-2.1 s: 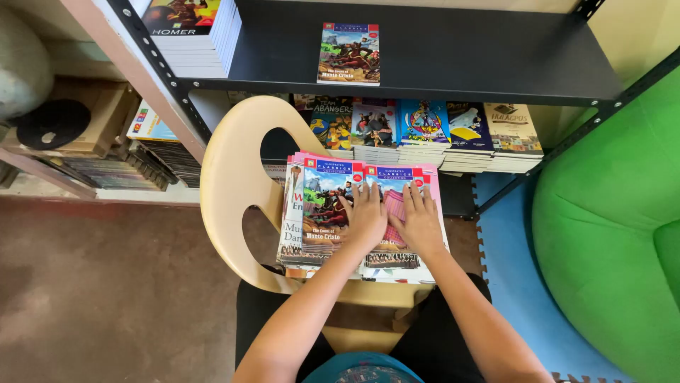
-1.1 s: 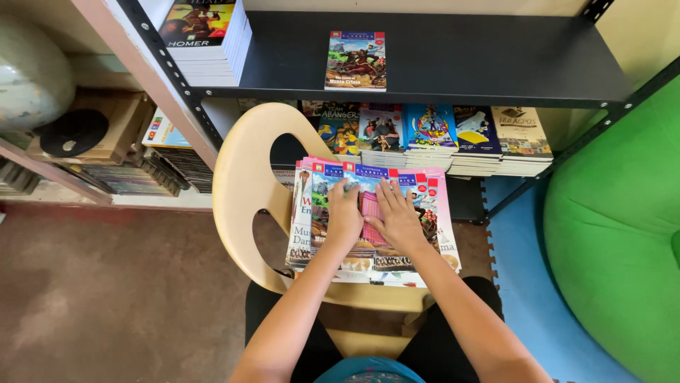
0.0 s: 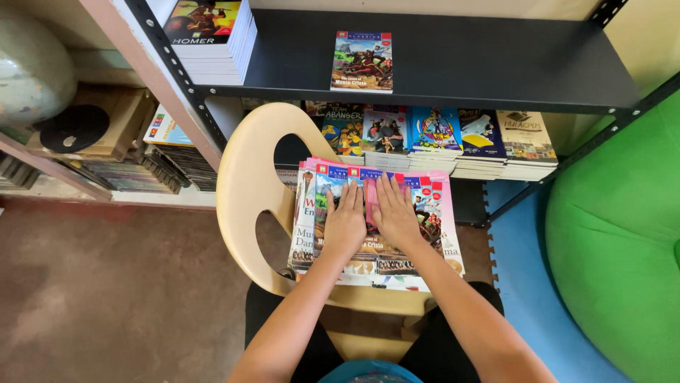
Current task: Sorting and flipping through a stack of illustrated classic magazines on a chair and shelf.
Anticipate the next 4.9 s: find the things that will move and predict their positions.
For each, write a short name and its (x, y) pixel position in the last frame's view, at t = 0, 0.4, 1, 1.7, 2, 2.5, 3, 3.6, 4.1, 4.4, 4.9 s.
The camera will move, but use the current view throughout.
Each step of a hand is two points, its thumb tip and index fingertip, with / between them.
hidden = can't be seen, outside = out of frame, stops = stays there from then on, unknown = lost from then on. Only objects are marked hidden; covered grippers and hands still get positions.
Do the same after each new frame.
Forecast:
pink plaid cloth: (382, 202) (385, 227) (376, 228) (366, 189) (368, 180) (366, 227) (391, 222) (385, 206) (387, 195) (396, 227) (397, 217)
left hand: (358, 215)/(361, 188) (365, 208)/(360, 187) (368, 208)/(369, 184) (385, 188)/(385, 169) (385, 176)/(384, 157) (386, 228)/(381, 203) (400, 215)/(401, 191) (365, 215)/(363, 190) (362, 213)/(360, 189) (365, 209)/(346, 189) (384, 196)/(365, 179)
right hand: (375, 208)/(377, 181) (368, 231)/(374, 204) (396, 212)/(400, 190) (391, 221)/(389, 199) (393, 221)/(392, 200) (394, 219)/(390, 198) (401, 204)/(406, 183) (375, 218)/(372, 187) (371, 203)/(374, 176) (378, 237)/(382, 209) (376, 219)/(375, 190)

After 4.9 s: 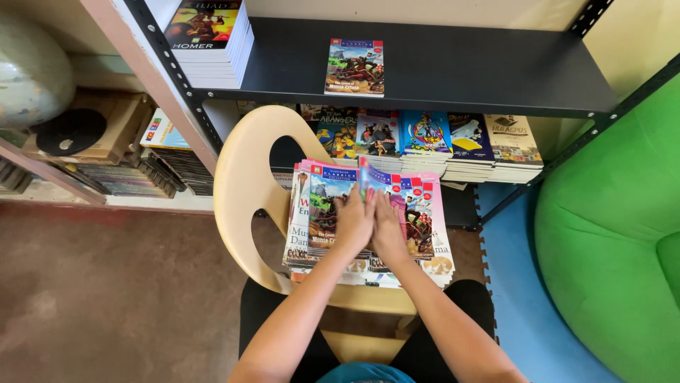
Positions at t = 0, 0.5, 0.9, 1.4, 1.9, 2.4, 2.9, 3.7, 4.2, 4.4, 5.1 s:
pink plaid cloth: (393, 218) (425, 196) (412, 208) (413, 207) (396, 224) (386, 183) (388, 225) (368, 228) (364, 221) (364, 193) (360, 226)
Count of Monte Cristo book: (375, 202) (387, 191) (375, 209) (374, 211) (372, 210) (375, 211) (371, 210) stops
left hand: (380, 196)/(363, 180) (396, 203)/(408, 183) (393, 220)/(389, 199) (367, 220)/(375, 199) (366, 217)/(363, 195) (366, 218)/(363, 195) (365, 218)/(363, 194) (367, 208)/(365, 180) (386, 223)/(387, 201) (383, 195)/(384, 174) (380, 226)/(379, 201)
right hand: (373, 220)/(372, 191) (418, 176)/(408, 170) (404, 202)/(400, 199) (430, 210)/(437, 194) (380, 235)/(385, 208) (370, 188)/(374, 165) (373, 231)/(375, 208) (385, 215)/(390, 191) (394, 228)/(391, 205) stops

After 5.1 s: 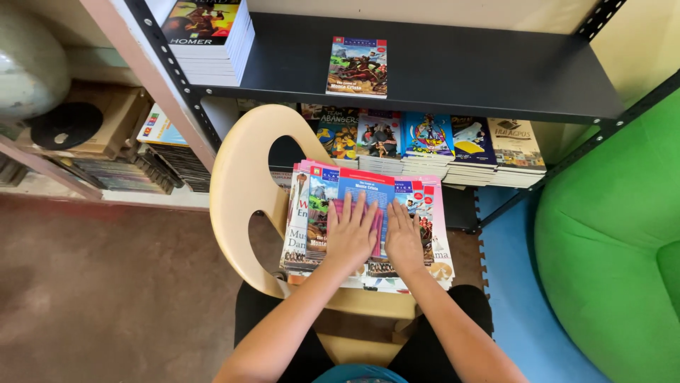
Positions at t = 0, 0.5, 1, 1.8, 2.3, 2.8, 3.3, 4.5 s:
pink plaid cloth: (356, 228) (361, 233) (389, 232) (373, 189) (377, 190) (367, 185) (364, 183) (421, 174)
Count of Monte Cristo book: (365, 213) (367, 212) (363, 214) (387, 193) (376, 204) (376, 200) (378, 198) (378, 194)
left hand: (377, 229)/(377, 203) (380, 233)/(359, 205) (405, 240)/(389, 204) (359, 198)/(364, 186) (361, 196)/(369, 174) (350, 194)/(355, 170) (335, 197)/(354, 160) (344, 205)/(338, 191)
right hand: (391, 228)/(389, 206) (391, 221)/(403, 203) (398, 208)/(403, 201) (393, 196)/(405, 173) (376, 200)/(383, 173) (365, 188)/(374, 185) (349, 188)/(357, 182) (416, 171)/(419, 165)

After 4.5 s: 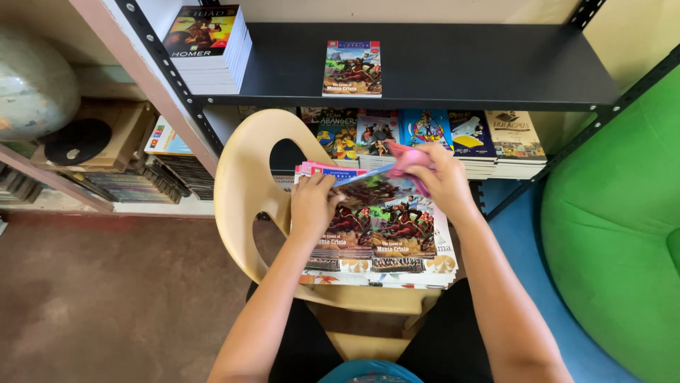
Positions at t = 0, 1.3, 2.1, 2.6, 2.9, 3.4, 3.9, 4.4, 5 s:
pink plaid cloth: (412, 166) (414, 193) (396, 216) (403, 221) (410, 219) (414, 226) stops
Count of Monte Cristo book: (372, 188) (379, 210) (377, 203) (363, 206) (365, 208) (362, 208) (362, 197) (353, 112) (352, 100)
left hand: (341, 202)/(335, 188) (356, 200)/(353, 189) (348, 208)/(341, 188) (346, 213)/(340, 201) (342, 215)/(332, 194) (373, 252)/(361, 213) (355, 213)/(361, 194) (347, 137)/(352, 115) (360, 135)/(352, 108)
right hand: (407, 164)/(409, 157) (411, 189)/(413, 177) (392, 212)/(393, 207) (398, 209)/(416, 194) (378, 229)/(402, 199) (379, 246)/(366, 222) (375, 218)/(368, 203) (365, 141)/(356, 123) (365, 130)/(358, 111)

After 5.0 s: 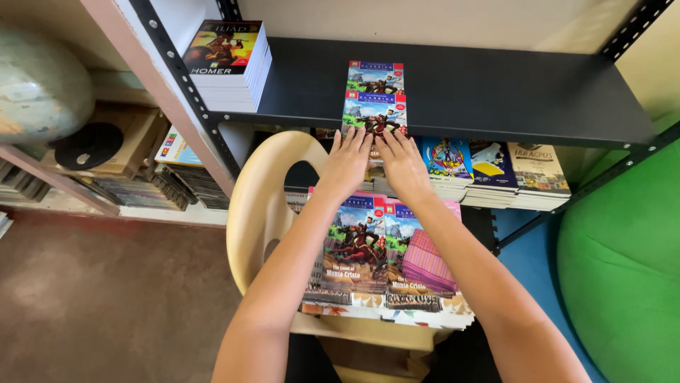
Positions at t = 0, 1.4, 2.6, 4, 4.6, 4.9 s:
pink plaid cloth: (430, 262) (430, 262) (430, 262) (415, 263) (391, 225) (396, 214)
Count of Monte Cristo book: (374, 129) (372, 89) stops
Count of Monte Cristo book: (354, 239) (354, 239) (354, 239) (383, 249) stops
left hand: (379, 163)/(372, 135) (376, 123)/(370, 97) (383, 197)/(394, 170) (385, 254)/(378, 229) (379, 257)/(376, 230) (377, 257)/(374, 229)
right hand: (384, 159)/(378, 139) (378, 125)/(377, 100) (385, 211)/(380, 181) (400, 245)/(395, 239) (379, 227)/(380, 205) (381, 213)/(386, 194)

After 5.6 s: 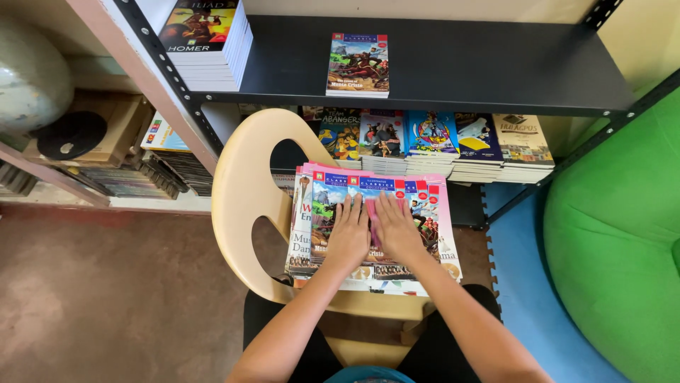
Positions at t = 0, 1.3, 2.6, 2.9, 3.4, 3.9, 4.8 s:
pink plaid cloth: (384, 221) (376, 239) (369, 194) (368, 241) (386, 230) (389, 228) (388, 219)
left hand: (368, 233)/(367, 206) (368, 214)/(363, 192) (388, 193)/(388, 172) (385, 245)/(388, 219) (409, 233)/(405, 205) (365, 222)/(360, 199) (362, 218)/(345, 200)
right hand: (373, 222)/(375, 201) (363, 245)/(356, 216) (397, 228)/(394, 208) (397, 229)/(392, 207) (410, 220)/(406, 199) (373, 232)/(382, 207) (376, 225)/(377, 200)

